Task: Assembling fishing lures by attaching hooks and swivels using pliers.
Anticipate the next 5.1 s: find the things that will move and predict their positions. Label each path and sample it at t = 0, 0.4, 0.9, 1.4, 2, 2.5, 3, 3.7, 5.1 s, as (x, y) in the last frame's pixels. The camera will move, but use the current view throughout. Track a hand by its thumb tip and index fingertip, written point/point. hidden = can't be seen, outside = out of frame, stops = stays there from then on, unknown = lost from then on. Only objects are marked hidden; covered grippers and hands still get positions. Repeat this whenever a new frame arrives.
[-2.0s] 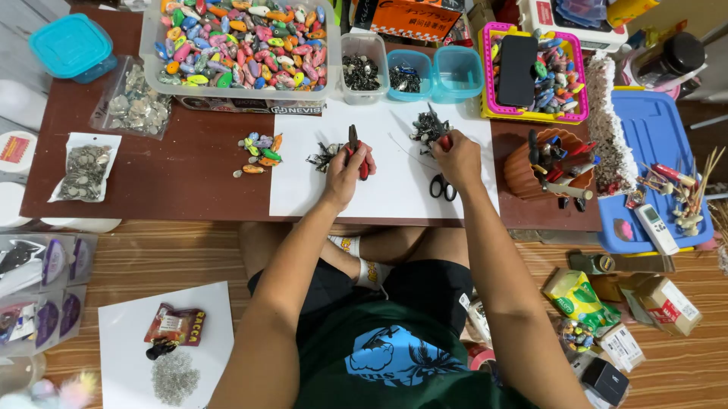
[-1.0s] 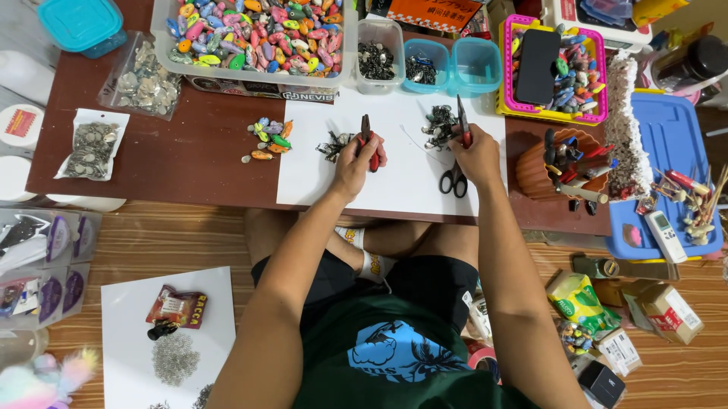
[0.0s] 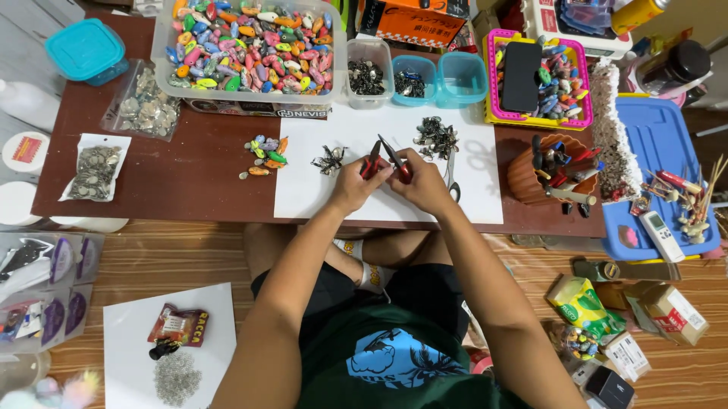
red-handled bent-nose pliers: (371, 162) (367, 158) (363, 153) (365, 157) (366, 158) (365, 158) (375, 170) (376, 178) (376, 179)
red-handled long-nose pliers: (398, 162) (405, 158) (419, 164) (412, 170) (417, 169) (413, 170) (431, 174) (425, 179) (427, 180)
left hand: (389, 171)/(387, 169) (384, 168)/(384, 164) (380, 163)/(382, 157) (383, 166)/(381, 162) (384, 169)/(380, 165) (384, 169)/(379, 164) (385, 176)/(379, 176) (386, 184)/(368, 188) (387, 183)/(374, 187)
right hand: (391, 178)/(396, 161) (390, 178)/(397, 156) (401, 169)/(401, 161) (390, 177)/(391, 177) (396, 175)/(395, 178) (394, 177)/(396, 178) (411, 176)/(410, 178) (406, 179)/(404, 171) (407, 179)/(405, 172)

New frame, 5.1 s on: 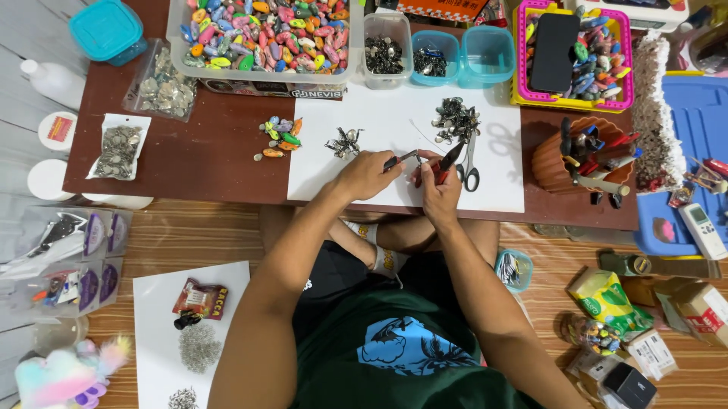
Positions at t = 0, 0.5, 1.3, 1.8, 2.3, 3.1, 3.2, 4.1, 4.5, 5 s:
red-handled bent-nose pliers: (392, 162) (395, 161) (391, 155) (391, 155) (370, 136) (369, 142) (370, 142) (364, 137) (368, 142) (368, 144)
red-handled long-nose pliers: (446, 165) (446, 163) (449, 164) (453, 167) (423, 176) (401, 177) (401, 177) (401, 185) (406, 183) (408, 182)
dark fishing hook with swivel: (419, 159) (420, 157) (419, 156) (421, 157) (398, 141) (397, 142) (397, 142) (394, 141) (397, 149) (397, 153)
left hand: (403, 167)/(390, 170) (407, 165)/(388, 171) (405, 160)/(383, 162) (406, 160)/(382, 162) (384, 142)/(358, 142) (388, 147)/(361, 149) (388, 147)/(362, 149) (383, 142)/(358, 143) (387, 149)/(361, 148) (386, 150)/(361, 150)
right hand: (425, 163)/(423, 156) (427, 162)/(424, 154) (425, 162)/(425, 153) (426, 164)/(427, 156) (416, 184)/(425, 154) (401, 186)/(410, 146) (404, 184)/(411, 148) (403, 200)/(409, 159) (411, 192)/(413, 154) (410, 194)/(409, 153)

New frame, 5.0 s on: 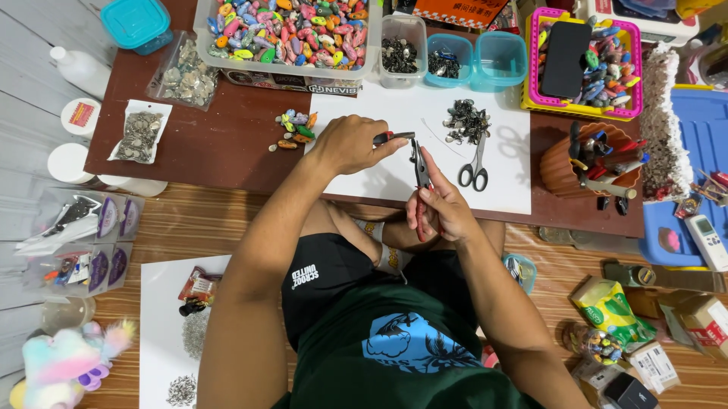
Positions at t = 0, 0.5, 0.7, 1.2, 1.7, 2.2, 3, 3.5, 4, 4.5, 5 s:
red-handled bent-nose pliers: (384, 137) (382, 138) (380, 137) (376, 127) (386, 142) (392, 139) (400, 149) (402, 149) (401, 149) (396, 144) (393, 134)
red-handled long-nose pliers: (422, 177) (419, 175) (422, 174) (431, 176) (442, 155) (451, 147) stops
dark fishing hook with swivel: (413, 148) (408, 142) (407, 144) (407, 136) (413, 149) (426, 152) (421, 161) (422, 161) (422, 161) (420, 157) (416, 158)
left hand: (402, 144)/(377, 144) (401, 144)/(377, 147) (400, 141)/(375, 146) (396, 133)/(368, 137) (404, 146)/(379, 150) (407, 144)/(411, 140) (418, 158)/(417, 156) (418, 160)/(416, 157) (418, 160)/(416, 157) (416, 156)/(414, 153) (414, 146)/(412, 143)
right hand: (424, 189)/(424, 150) (411, 196)/(416, 146) (414, 195)/(419, 143) (432, 196)/(430, 152) (420, 162)/(423, 156) (442, 150)/(437, 154) (434, 156)/(432, 160) (434, 148)/(430, 159) (434, 153)/(430, 158) (436, 157)/(435, 156) (428, 162)/(428, 159)

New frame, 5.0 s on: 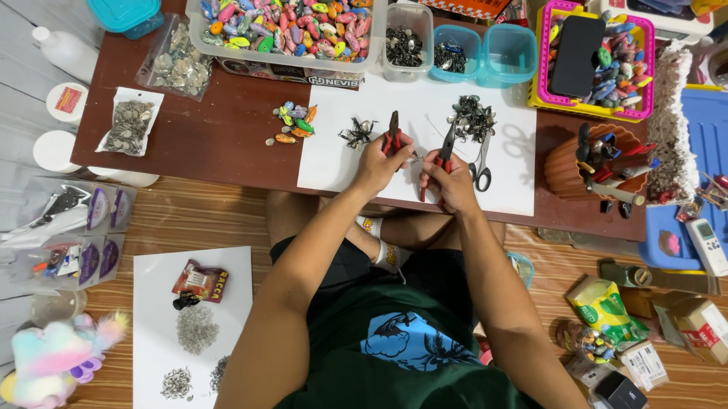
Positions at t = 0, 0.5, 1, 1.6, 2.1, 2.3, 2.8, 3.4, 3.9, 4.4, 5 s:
red-handled bent-nose pliers: (391, 135) (390, 105) (388, 105) (367, 102) (358, 116) (393, 138) (398, 142) (395, 138) stops
red-handled long-nose pliers: (446, 150) (447, 149) (448, 148) (450, 148) (453, 149) (452, 150) (468, 144) (470, 133) (465, 135) (488, 119) (478, 125)
dark fishing hook with swivel: (414, 160) (414, 132) (411, 135) (390, 134) (370, 137) hidden hidden hidden hidden hidden hidden
left hand: (413, 148)/(410, 144) (412, 127)/(409, 116) (411, 126)/(407, 117) (388, 118)/(384, 110) (370, 125)/(363, 119) (410, 149)/(405, 147) (416, 154)/(415, 150) (413, 148)/(413, 145) stops
right hand: (426, 165)/(426, 161) (428, 161)/(429, 158) (429, 162)/(430, 157) (433, 161)/(432, 156) (436, 162)/(435, 156) (438, 161)/(435, 155) (455, 157)/(450, 150) (468, 142)/(479, 138) (465, 144)/(474, 141) (479, 130)/(481, 144) (462, 135)/(460, 138)

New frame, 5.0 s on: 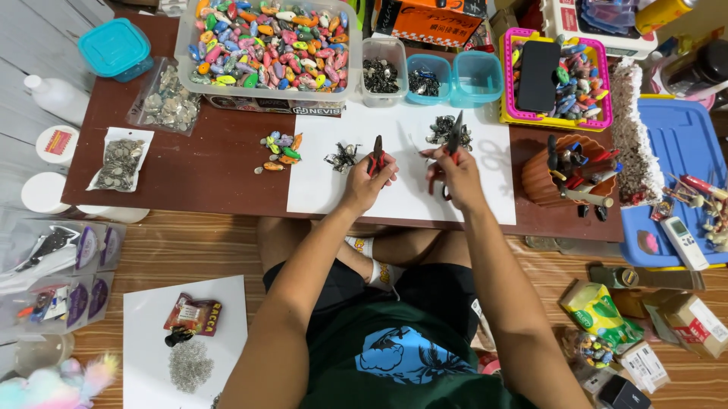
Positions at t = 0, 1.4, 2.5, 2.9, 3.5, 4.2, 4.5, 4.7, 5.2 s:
red-handled bent-nose pliers: (377, 157) (375, 155) (389, 163) (392, 165) (396, 166) (395, 165) (389, 164) (380, 159) (372, 157)
red-handled long-nose pliers: (453, 142) (424, 166) (452, 180) (456, 182) (457, 185) (455, 182) (447, 175) (445, 164) (416, 192)
dark fishing hook with swivel: hidden (399, 172) (421, 167) (425, 164) (427, 166) (424, 167) (415, 167) (407, 165) (399, 163)
left hand: (392, 165)/(393, 163) (394, 166)/(391, 159) (401, 169)/(380, 173) (406, 171)/(385, 175) (408, 175)/(392, 173) (405, 171)/(386, 171) (399, 168)/(380, 168) (395, 165)/(371, 164) (390, 161)/(365, 164)
right hand: (439, 151)/(438, 154) (406, 173)/(407, 176) (430, 177)/(430, 176) (432, 177)/(433, 178) (434, 177)/(435, 176) (430, 176)/(432, 176) (426, 175)/(426, 175) (429, 168)/(423, 168) (411, 203)/(426, 164)

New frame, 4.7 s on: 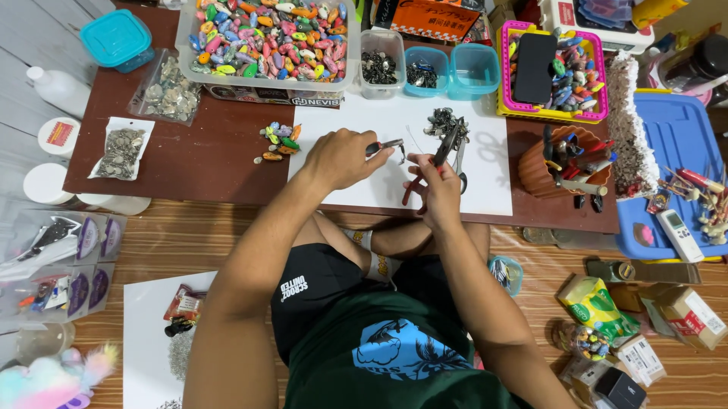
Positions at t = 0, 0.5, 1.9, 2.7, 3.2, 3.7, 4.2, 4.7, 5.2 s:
red-handled bent-nose pliers: (377, 148) (368, 145) (361, 149) (366, 153) (356, 144) (359, 146) (358, 146) (362, 149) (360, 152)
red-handled long-nose pliers: (441, 153) (413, 181) (421, 168) (421, 171) (419, 177) (390, 188) (391, 190) (394, 182) (396, 183)
dark fishing hook with swivel: (403, 153) (395, 151) (385, 159) (392, 163) (381, 153) (386, 152) (385, 150) (389, 151) (386, 156)
left hand: (391, 153)/(367, 153) (386, 148)/(362, 153) (378, 153)/(356, 150) (384, 157)/(362, 155) (373, 147)/(351, 147) (377, 148)/(354, 152) (376, 147)/(352, 151) (380, 152)/(356, 155) (376, 156)/(354, 158)
right hand: (426, 158)/(420, 158) (408, 192)/(423, 153) (422, 175)/(416, 159) (413, 176)/(414, 163) (414, 195)/(412, 165) (387, 204)/(401, 161) (387, 204)/(400, 162) (393, 192)/(400, 156) (399, 189)/(396, 159)

